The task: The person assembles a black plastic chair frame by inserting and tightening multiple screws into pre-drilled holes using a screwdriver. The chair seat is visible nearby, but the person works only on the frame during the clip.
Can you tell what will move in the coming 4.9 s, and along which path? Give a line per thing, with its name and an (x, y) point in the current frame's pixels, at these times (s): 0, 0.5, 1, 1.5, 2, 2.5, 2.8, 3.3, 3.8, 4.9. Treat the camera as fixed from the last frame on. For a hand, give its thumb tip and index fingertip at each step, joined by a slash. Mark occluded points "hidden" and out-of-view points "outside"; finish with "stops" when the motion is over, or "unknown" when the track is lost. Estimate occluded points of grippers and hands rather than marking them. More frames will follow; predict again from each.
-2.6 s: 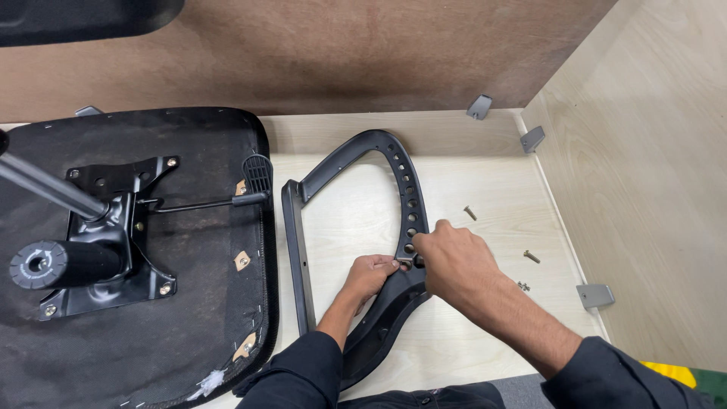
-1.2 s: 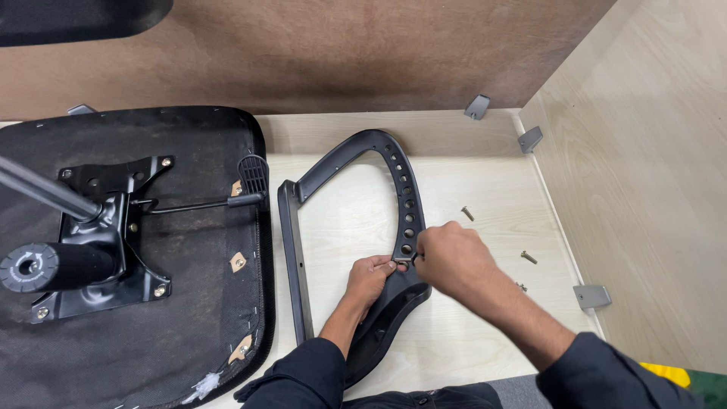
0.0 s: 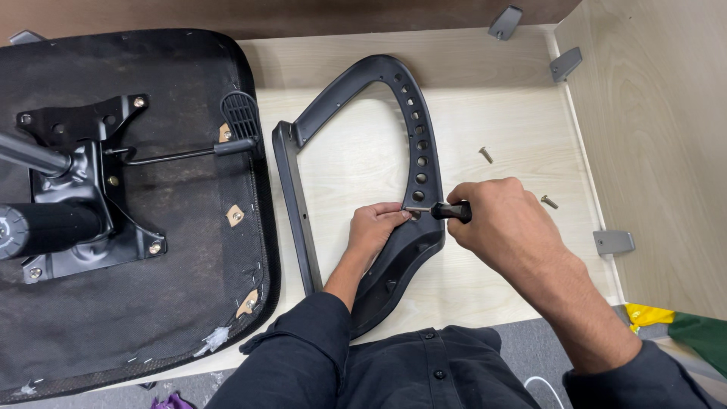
black plastic chair armrest frame: (424, 170) (423, 168) (421, 163) (418, 161) stops
black-handled screwdriver: (445, 210) (412, 210) (410, 206) (407, 203) (408, 202) (408, 202) (408, 202) (407, 206) hidden hidden
right hand: (460, 226)/(459, 209) (431, 240)/(427, 227) (412, 218)/(415, 214) (427, 207)/(424, 205) (421, 213)/(425, 207) (418, 209)/(419, 215) (422, 209)/(427, 208) (429, 213)/(434, 208) (419, 223)/(426, 225) (427, 211)/(433, 216)

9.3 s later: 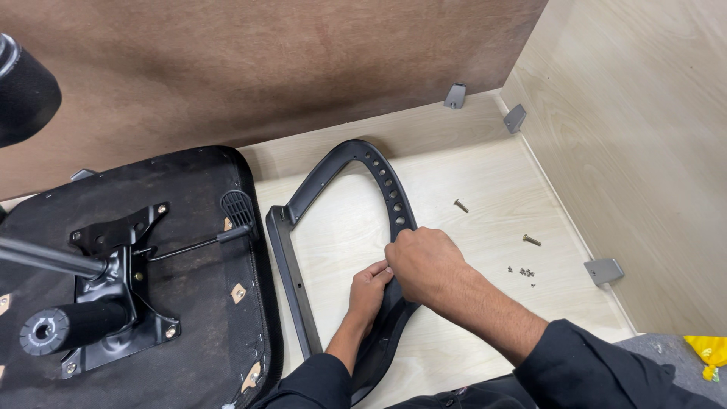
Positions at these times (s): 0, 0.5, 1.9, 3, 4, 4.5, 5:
black plastic chair armrest frame: (402, 218) (401, 219) (409, 214) (408, 221) (414, 228) (415, 226) (407, 223)
black-handled screwdriver: hidden hidden (409, 280) (423, 269) (423, 294) (416, 277) (411, 262)
left hand: (390, 270)/(397, 261) (388, 271)/(395, 261) (398, 285)/(401, 279) (395, 280)/(404, 280) (398, 279)/(403, 274) stops
right hand: (412, 274)/(414, 267) (416, 285)/(416, 271) (427, 279)/(416, 271) (431, 280)/(417, 262) (412, 314)/(420, 284) (426, 282)/(419, 274) (422, 262)/(435, 261)

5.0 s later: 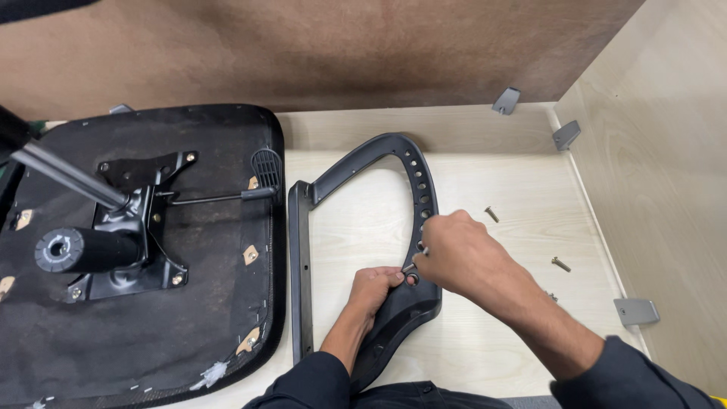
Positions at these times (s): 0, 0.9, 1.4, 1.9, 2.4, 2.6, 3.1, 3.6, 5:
black-handled screwdriver: (418, 260) (414, 266) (412, 269) (412, 270) (413, 271) (410, 277) (413, 273) (417, 268) (408, 274)
right hand: (430, 263)/(443, 265) (407, 275)/(417, 274) (426, 263)/(427, 251) (419, 271)/(424, 278) (422, 282)/(437, 275) (432, 272)/(434, 268) (418, 283)/(422, 286) (436, 268)/(434, 264) (428, 274)/(434, 273)

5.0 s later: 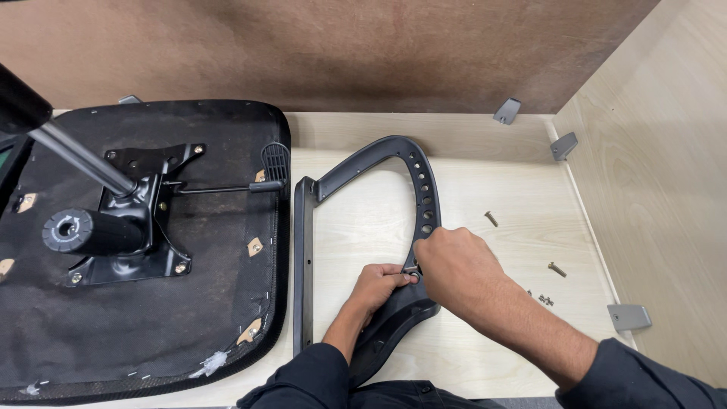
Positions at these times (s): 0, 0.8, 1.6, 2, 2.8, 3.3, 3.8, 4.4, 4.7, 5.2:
black plastic chair armrest frame: (427, 225) (428, 225) (427, 227) (423, 227) (433, 228) (430, 227) (439, 226) (443, 227) (398, 240) (386, 256)
black-handled screwdriver: (416, 269) (411, 270) (414, 272) (415, 274) (428, 273) (462, 265) (506, 250) (474, 264) (468, 272) (468, 273)
left hand: (409, 281)/(414, 277) (408, 280)/(410, 276) (405, 278)/(406, 273) (406, 276)/(409, 272) (410, 277)/(410, 271) (419, 274)/(406, 276) (432, 263)/(414, 287) (415, 270)/(381, 275) (370, 270)/(334, 269) (351, 282)/(320, 278)
right hand: (436, 270)/(442, 270) (435, 270)/(443, 276) (438, 289)/(439, 287) (446, 292)/(438, 280) (405, 293)/(419, 270) (449, 271)/(461, 253) (512, 242)/(516, 229) (477, 263)/(481, 246) (464, 269)/(468, 253) (466, 272)/(473, 256)

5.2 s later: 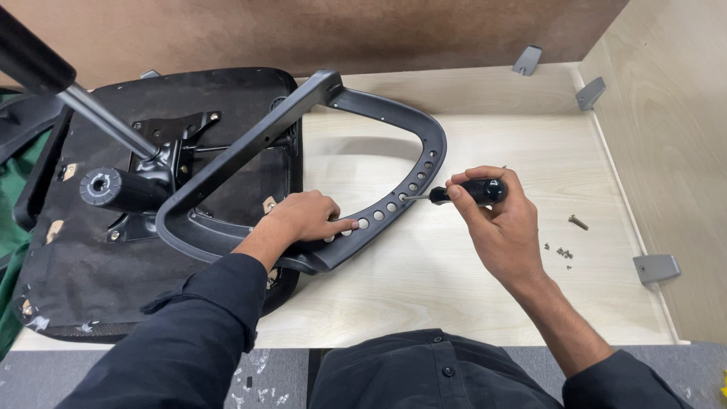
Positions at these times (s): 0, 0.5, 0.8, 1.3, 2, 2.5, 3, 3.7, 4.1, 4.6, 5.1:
black plastic chair armrest frame: (393, 206) (408, 211) (413, 213) (424, 231) (419, 230) (419, 230) (419, 230) (419, 230) (419, 230) (427, 228) (428, 220)
black-handled screwdriver: (460, 193) (485, 205) (501, 201) (559, 224) (675, 281) (660, 265) (632, 213) (550, 170) (543, 169) (526, 154) (521, 162)
small metal screw: (568, 267) (568, 267) (568, 267) (568, 267) (568, 267) (574, 257) (503, 204) (449, 183) (447, 187) (436, 191) (431, 194)
left hand: (357, 226)/(330, 227) (410, 203)/(403, 209) (414, 206)/(399, 190) (426, 208)/(425, 209) (533, 239)/(532, 234) (525, 239)/(523, 238) (518, 214)/(510, 200) (445, 188)/(451, 181) (441, 189)/(450, 181) (433, 190)/(440, 184) (429, 193)/(439, 183)
right hand: (458, 191)/(466, 177) (482, 201)/(488, 188) (500, 201)/(507, 189) (562, 219)/(572, 209) (680, 269)/(700, 271) (656, 251)/(679, 253) (669, 198)/(673, 199) (582, 150)/(581, 147) (570, 149)/(571, 147) (535, 126)/(548, 143) (535, 136)/(541, 145)

